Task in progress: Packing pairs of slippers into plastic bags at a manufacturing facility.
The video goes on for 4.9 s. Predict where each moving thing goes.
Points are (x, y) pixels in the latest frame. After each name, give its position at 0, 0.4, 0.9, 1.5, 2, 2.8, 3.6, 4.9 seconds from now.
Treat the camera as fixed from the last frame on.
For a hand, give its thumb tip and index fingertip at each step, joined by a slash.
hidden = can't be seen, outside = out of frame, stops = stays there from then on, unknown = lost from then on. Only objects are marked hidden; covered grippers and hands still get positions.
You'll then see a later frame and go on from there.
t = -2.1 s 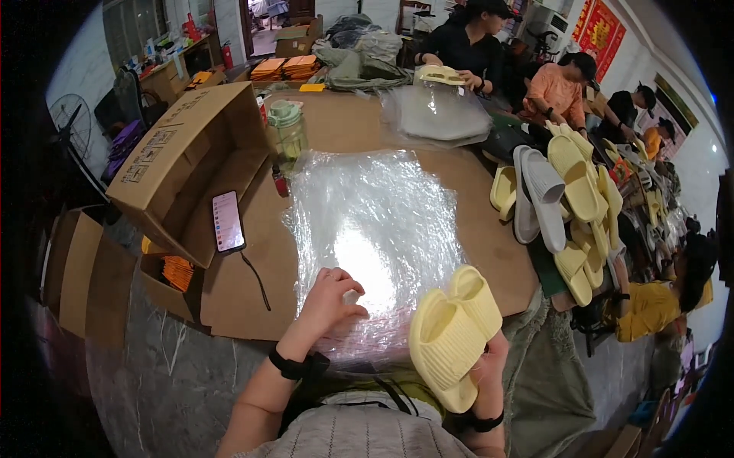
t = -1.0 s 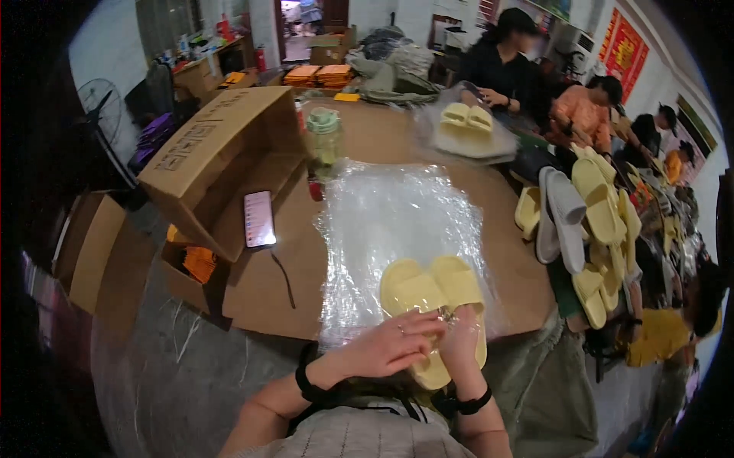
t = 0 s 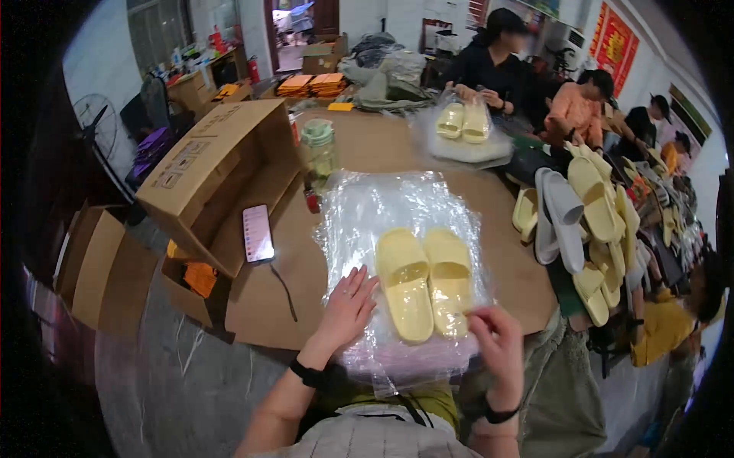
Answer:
pair of yellow slippers: (425, 281) (418, 276) (464, 314) (546, 408) hidden hidden hidden hidden
clear plastic bag: (422, 295) (420, 288) (463, 319) (542, 407) hidden hidden hidden hidden
pair of gray slippers: (557, 218) (557, 218) (557, 218) (557, 218) (557, 218) (507, 217) (453, 259) (482, 275)
yellow slipper: (593, 197) (593, 197) (593, 197) (593, 197) (593, 197) (593, 197) (472, 211) (494, 214)
right hand: (466, 327)/(471, 323) (418, 278)/(433, 276) (497, 324)/(492, 328) (561, 430)/(564, 422) (565, 340)/(567, 337) (519, 264)/(526, 264) (477, 246)/(479, 248) (493, 277)/(501, 276)

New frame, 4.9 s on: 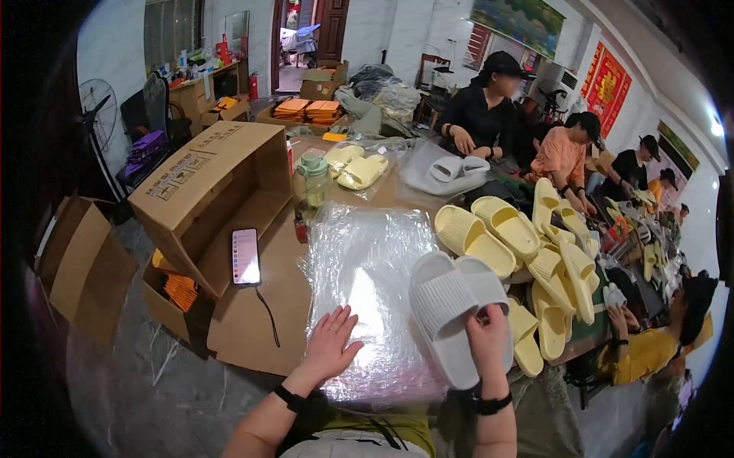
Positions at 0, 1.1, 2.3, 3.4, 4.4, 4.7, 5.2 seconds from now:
pair of gray slippers: (459, 311) (422, 333) (478, 384) (443, 382) (424, 376) (414, 364) (408, 316)
clear plastic bag: (373, 300) (373, 300) (380, 309) (380, 313) (394, 314) (400, 323) (416, 342)
left hand: (361, 343)/(354, 317) (362, 348)/(352, 315) (378, 351)/(377, 340) (373, 336)/(380, 331) (393, 370)/(407, 357) (400, 384)/(418, 372) (407, 413)/(428, 398)
right hand: (469, 314)/(477, 313) (425, 335)/(435, 340) (484, 389)/(489, 379) (450, 402)/(461, 384) (423, 383)/(433, 380) (415, 377)/(422, 374) (404, 316)/(414, 309)

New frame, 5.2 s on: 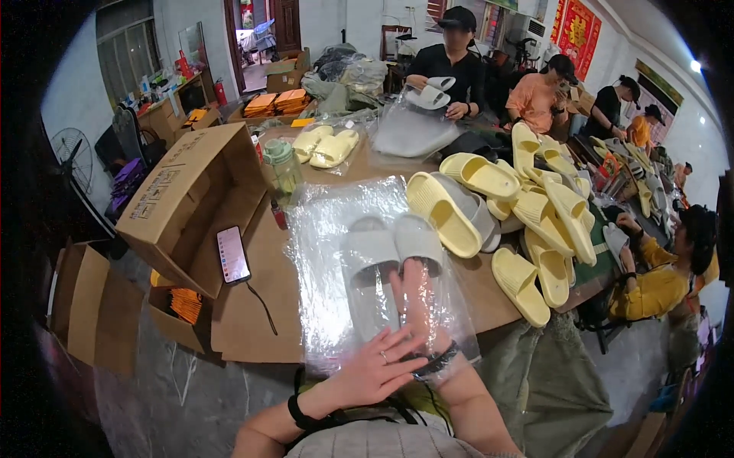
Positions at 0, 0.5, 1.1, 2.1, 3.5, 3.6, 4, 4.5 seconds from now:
left hand: (408, 379)/(427, 361) (342, 319)/(329, 289) (350, 329)/(335, 295) (349, 328)/(332, 294) (345, 331)/(327, 294) (339, 332)/(321, 295) (350, 328)/(331, 293) (353, 328)/(333, 293)
right hand: (393, 281)/(402, 272) (430, 407)/(416, 397) (369, 290)/(398, 288) (383, 280)/(395, 278) (496, 400)/(495, 398) (489, 387)/(489, 388) (535, 303)/(544, 294) (521, 273)/(528, 266)

